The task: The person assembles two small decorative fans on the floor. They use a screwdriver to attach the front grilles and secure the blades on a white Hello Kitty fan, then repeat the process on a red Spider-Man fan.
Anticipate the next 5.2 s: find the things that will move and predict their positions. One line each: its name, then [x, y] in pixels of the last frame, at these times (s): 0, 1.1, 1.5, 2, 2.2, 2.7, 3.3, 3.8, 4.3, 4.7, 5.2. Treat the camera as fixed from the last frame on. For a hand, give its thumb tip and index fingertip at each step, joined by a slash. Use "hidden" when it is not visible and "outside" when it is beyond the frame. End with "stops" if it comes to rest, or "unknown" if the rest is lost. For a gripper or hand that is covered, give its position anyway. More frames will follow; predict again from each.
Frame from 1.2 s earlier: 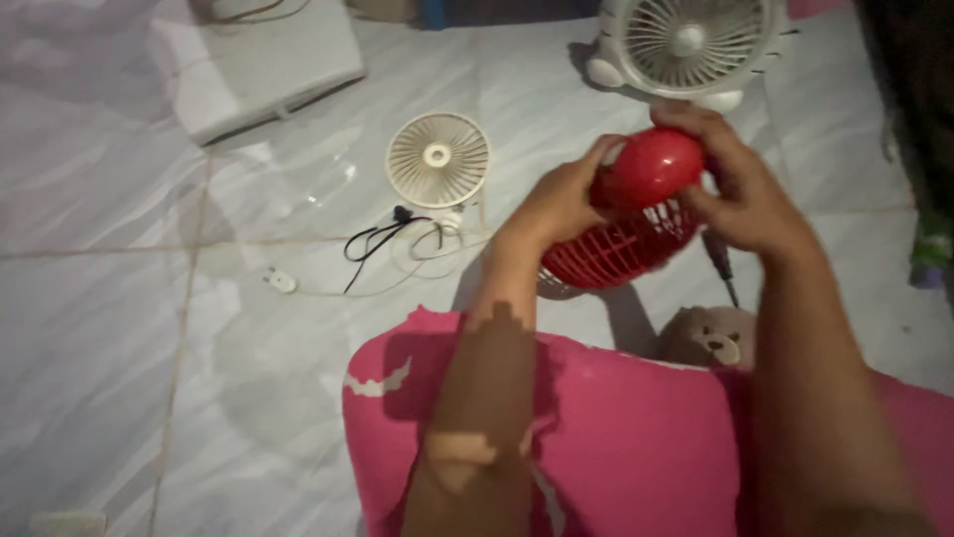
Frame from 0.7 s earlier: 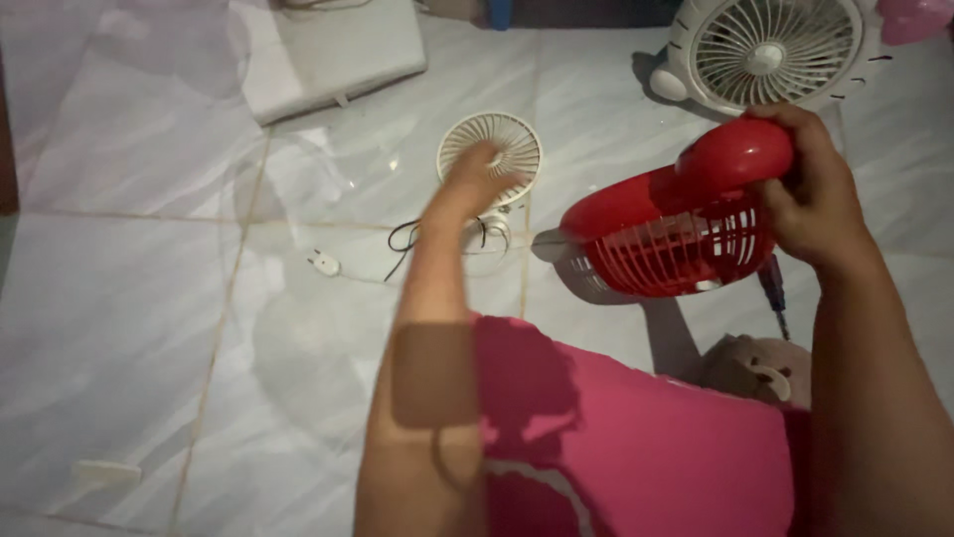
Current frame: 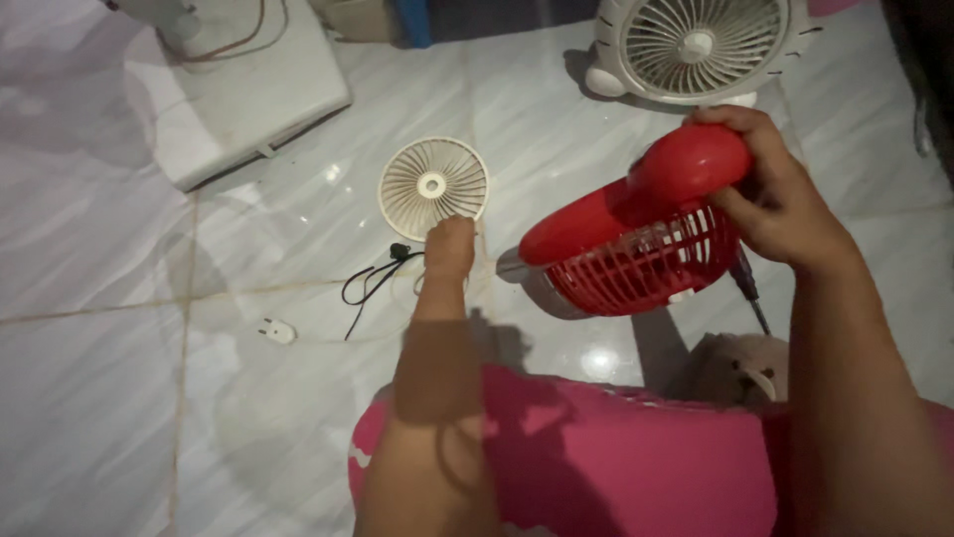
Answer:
red plastic fan: [641, 231] [633, 238] [647, 246] [673, 231] [670, 231] [677, 236] [666, 232] [638, 232] [580, 195] [600, 215] [627, 220]
purple-handled screwdriver: [748, 289] [748, 289] [748, 289] [748, 289] [748, 289] [748, 289] [748, 289] [748, 289] [740, 262] [764, 231] [799, 92]
left hand: [461, 232]/[464, 233] [465, 218]/[463, 217] [570, 149]/[567, 136] [667, 112]/[682, 95] [660, 111]/[673, 93] [636, 139]/[656, 102] [628, 109]/[600, 66] [590, 185]/[555, 176] [518, 147]/[508, 168] [546, 153]/[531, 178] [595, 155]/[564, 183]
right hand: [708, 188]/[707, 120] [670, 227]/[681, 129] [668, 205]/[687, 116] [656, 141]/[666, 67] [645, 137]/[652, 69] [642, 146]/[645, 79] [638, 148]/[637, 80] [626, 139]/[634, 73] [748, 273]/[778, 267] [757, 205]/[775, 186] [821, 111]/[897, 71]

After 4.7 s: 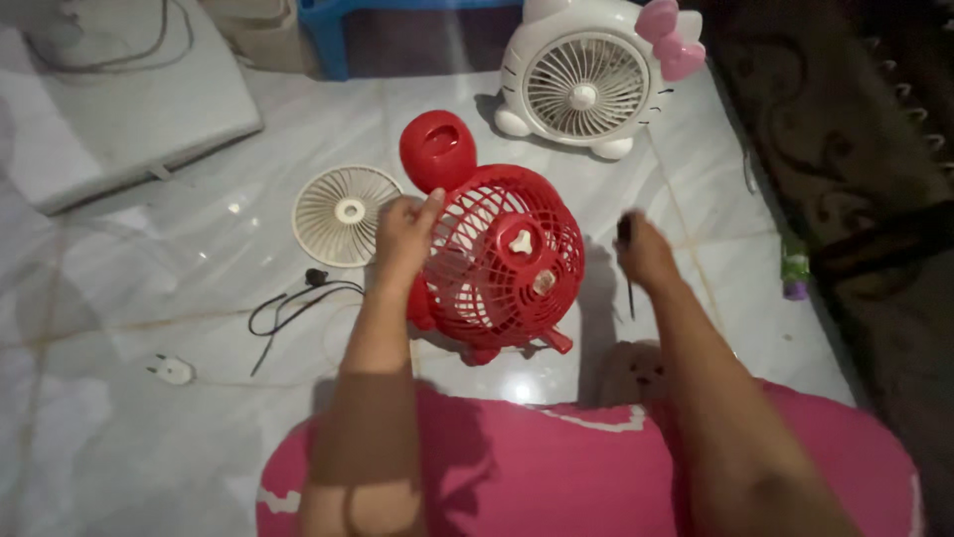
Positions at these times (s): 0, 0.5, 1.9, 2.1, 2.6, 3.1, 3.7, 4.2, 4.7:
red plastic fan: [490, 251] [511, 254] [512, 256] [511, 257] [507, 235] [505, 231] [505, 231] [490, 215] [476, 208]
purple-handled screwdriver: [626, 260] [609, 153] [562, 153] [560, 153] [566, 156] [555, 182] stops
left hand: [439, 197]/[428, 220] [479, 199]/[456, 223] [483, 200]/[459, 223] [484, 199]/[460, 223] [485, 193]/[455, 214] [481, 191]/[451, 208] [491, 194]/[460, 207] [480, 193]/[447, 201] [467, 188]/[429, 194]
right hand: [616, 238]/[627, 223] [626, 166]/[667, 140] [580, 165]/[612, 141] [574, 164]/[606, 141] [579, 165]/[604, 153] [565, 204]/[584, 165] [568, 213]/[591, 157] [567, 208]/[594, 169] [555, 211]/[589, 175]

